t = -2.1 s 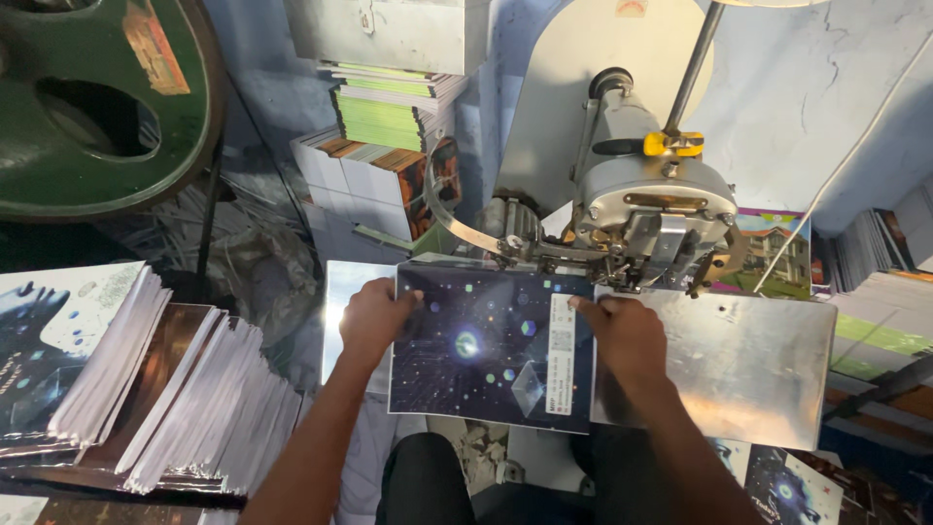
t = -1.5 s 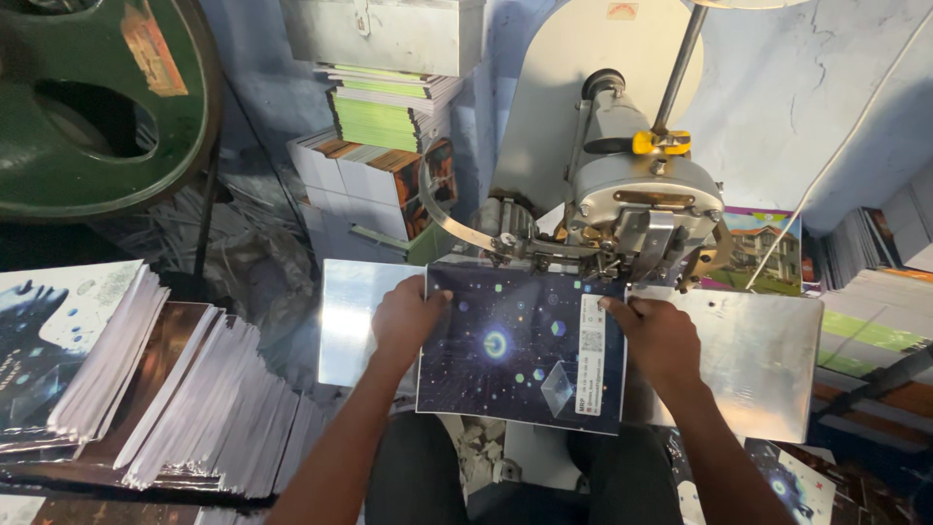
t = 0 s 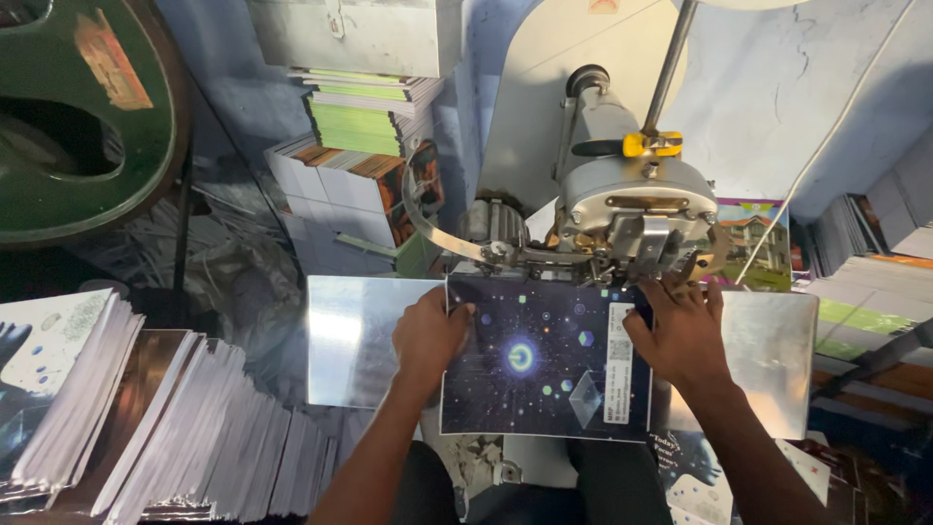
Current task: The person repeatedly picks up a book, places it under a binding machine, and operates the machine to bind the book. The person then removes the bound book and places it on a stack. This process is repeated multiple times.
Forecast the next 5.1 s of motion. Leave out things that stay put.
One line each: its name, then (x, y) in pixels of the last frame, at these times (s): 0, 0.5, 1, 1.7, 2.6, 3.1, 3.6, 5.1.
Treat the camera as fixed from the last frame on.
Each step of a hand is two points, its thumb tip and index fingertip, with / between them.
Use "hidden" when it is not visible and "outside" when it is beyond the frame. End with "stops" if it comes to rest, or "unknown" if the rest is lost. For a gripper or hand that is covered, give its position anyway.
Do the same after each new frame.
notebook with blue face and space cover: (547, 357) (577, 361) (611, 363) (662, 374) (695, 374) (693, 374) (748, 375) (930, 400)
left hand: (471, 307)/(457, 310) (508, 309)/(486, 313) (532, 312)/(512, 314) (576, 318)/(550, 321) (591, 327)/(575, 342) (592, 336)/(571, 347) (652, 376)/(630, 366) (852, 391)/(850, 393)
right hand: (631, 317)/(644, 279) (617, 315)/(637, 282) (638, 317)/(666, 283) (617, 323)/(633, 286) (641, 325)/(665, 287) (671, 331)/(676, 304) (728, 334)/(733, 279) (931, 510)/(918, 475)

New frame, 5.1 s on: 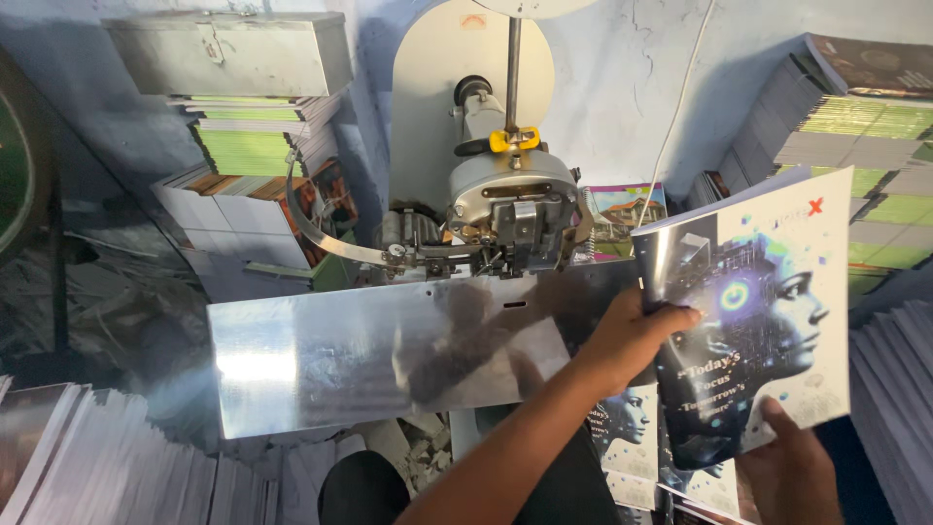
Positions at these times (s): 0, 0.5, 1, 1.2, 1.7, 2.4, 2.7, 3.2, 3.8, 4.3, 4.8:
notebook with blue face and space cover: (746, 314) (742, 306) (770, 321) (831, 339) (787, 368) (745, 380) (720, 387) (663, 404) stops
left hand: (692, 318)/(693, 321) (660, 310)/(654, 280) (679, 307)/(677, 290) (641, 310)/(643, 292) (587, 322)/(581, 306) (579, 328)/(579, 308) (566, 332)/(567, 307) (481, 314)/(478, 294) (396, 315)/(404, 310) (356, 329)/(352, 311) (173, 371)/(150, 348)
right hand: (774, 406)/(766, 382) (769, 407)/(783, 397) (817, 424)/(827, 393) (873, 437)/(876, 419) (811, 428)/(823, 400) (737, 386)/(778, 388) (669, 339)/(696, 305) (556, 325)/(564, 286) (456, 337)/(448, 301) (391, 324)/(380, 278) (363, 326)/(361, 275)

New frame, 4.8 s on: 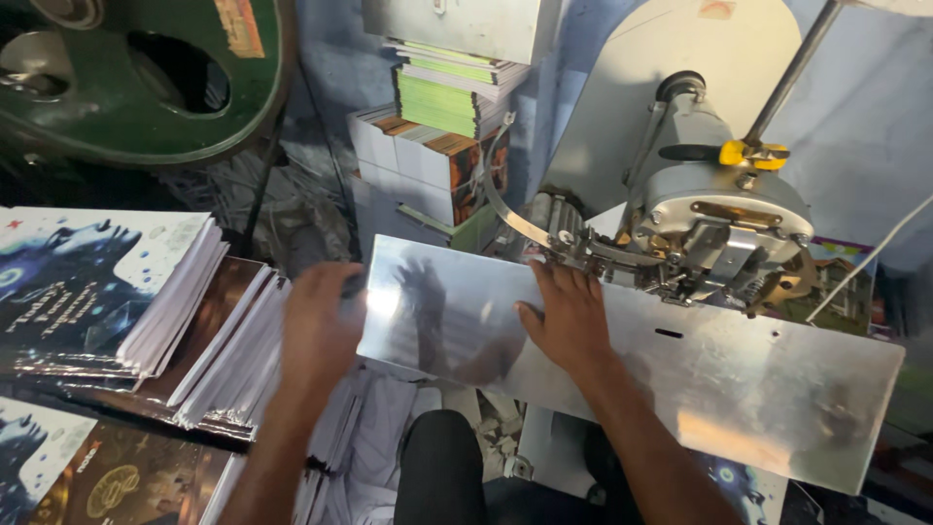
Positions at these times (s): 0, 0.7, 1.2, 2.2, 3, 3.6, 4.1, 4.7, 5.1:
notebook with blue face and space cover: (70, 289) (63, 288) (73, 295) (127, 332) (333, 322) (441, 330) (476, 338) (480, 333) (444, 325)
left hand: (365, 293)/(356, 267) (159, 337)/(93, 315) (149, 364)/(142, 324) (259, 400)/(250, 355) (274, 338)/(266, 298) (421, 270)/(423, 231) (441, 277)/(441, 245) (372, 271)/(368, 256) (347, 358)/(354, 330)
right hand: (519, 308)/(534, 259) (518, 310)/(535, 262) (519, 311)/(536, 264) (312, 314)/(298, 332) (449, 344)/(440, 319) (542, 357)/(529, 332) (563, 367)/(555, 346) (568, 365)/(557, 344) (540, 350)/(529, 331)

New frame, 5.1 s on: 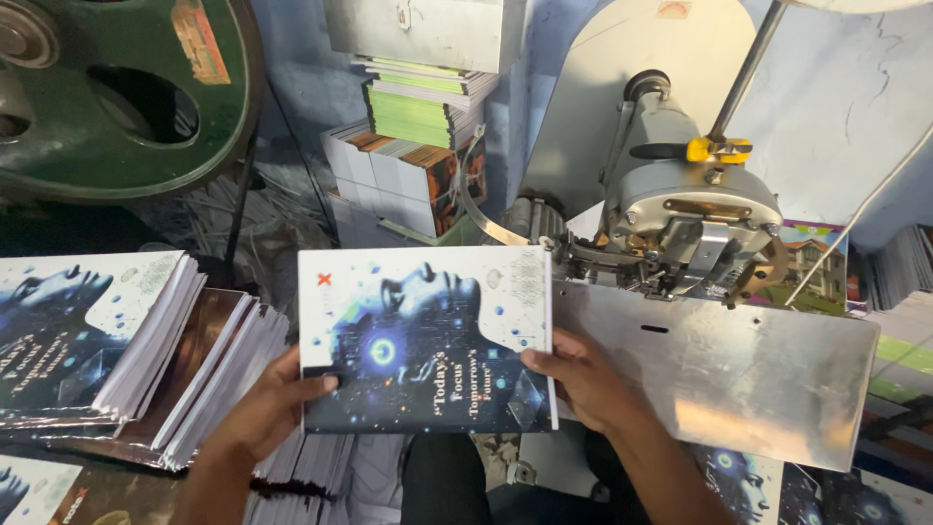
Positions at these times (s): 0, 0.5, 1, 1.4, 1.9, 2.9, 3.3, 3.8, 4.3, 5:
notebook with blue face and space cover: (426, 340) (361, 322) (339, 310) (337, 298) (402, 320) (465, 342) (489, 347) (539, 355) (566, 355) (589, 358)
left hand: (332, 380)/(338, 350) (281, 382)/(286, 343) (232, 358)/(245, 339) (198, 279)/(236, 300) (292, 268)/(306, 258) (392, 274)/(380, 288) (415, 278)/(403, 292) (462, 286)/(442, 303) (491, 290)/(467, 297) (511, 292)/(486, 302)
right hand: (527, 355)/(515, 338) (485, 333)/(488, 285) (458, 387)/(437, 348) (447, 356)/(437, 337) (487, 301)/(477, 306) (548, 307)/(561, 338) (574, 312)/(589, 341) (630, 319)/(644, 348) (661, 330)/(685, 353) (681, 335)/(701, 288)

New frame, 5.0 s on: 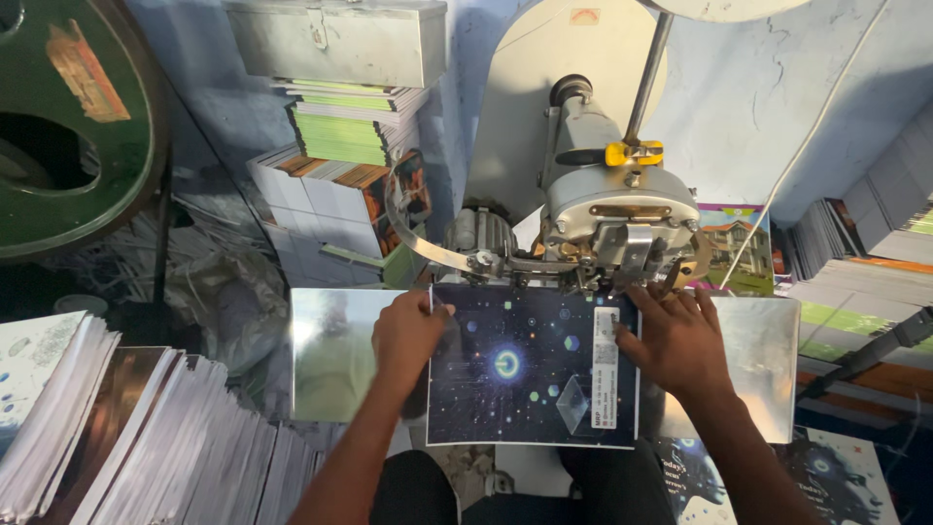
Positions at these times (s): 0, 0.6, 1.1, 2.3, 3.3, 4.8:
notebook with blue face and space cover: (534, 366) (539, 368) (577, 372) (627, 376) (675, 377) (724, 381)
left hand: (451, 308)/(427, 322) (458, 311)/(434, 325) (495, 313)/(473, 325) (540, 317)/(515, 334) (581, 329)/(561, 344) (629, 370)/(604, 374)
right hand: (618, 332)/(630, 283) (623, 333)/(637, 285) (599, 329)/(623, 292) (640, 330)/(666, 296) (621, 324)/(634, 287) (726, 346)/(724, 287)

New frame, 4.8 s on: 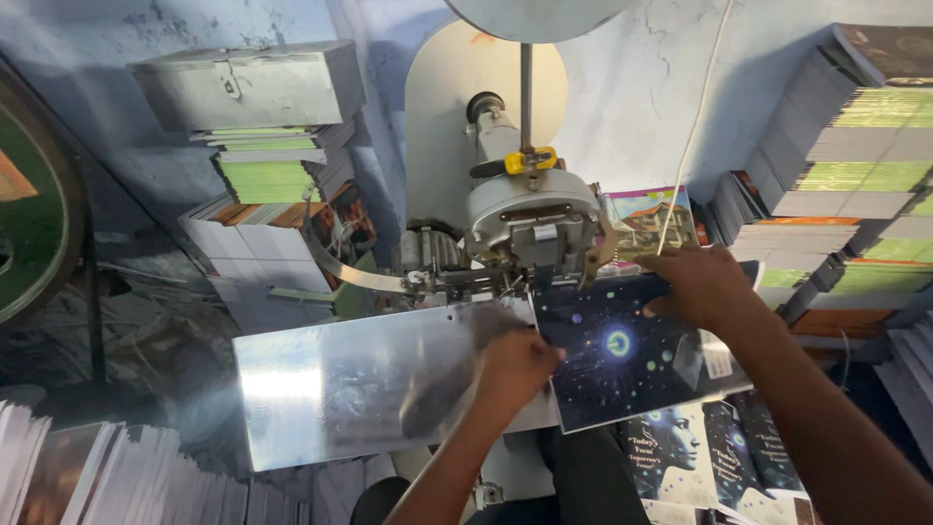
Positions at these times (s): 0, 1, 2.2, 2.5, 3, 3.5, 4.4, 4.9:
notebook with blue face and space cover: (649, 347) (794, 362) (791, 327) (876, 357) (764, 406) (762, 461) stops
left hand: (566, 353)/(547, 361) (776, 369)/(741, 321) (682, 322)/(667, 296) (641, 351)/(615, 314) (630, 364)/(613, 321) (629, 371)/(616, 328) (514, 361)/(512, 335) (407, 365)/(410, 345)
right hand: (650, 315)/(640, 261) (776, 452)/(781, 380) (815, 433)/(806, 420) (895, 446)/(898, 434) (810, 467)/(832, 467) (773, 422)/(812, 417) (603, 365)/(612, 320) (509, 371)/(502, 329)

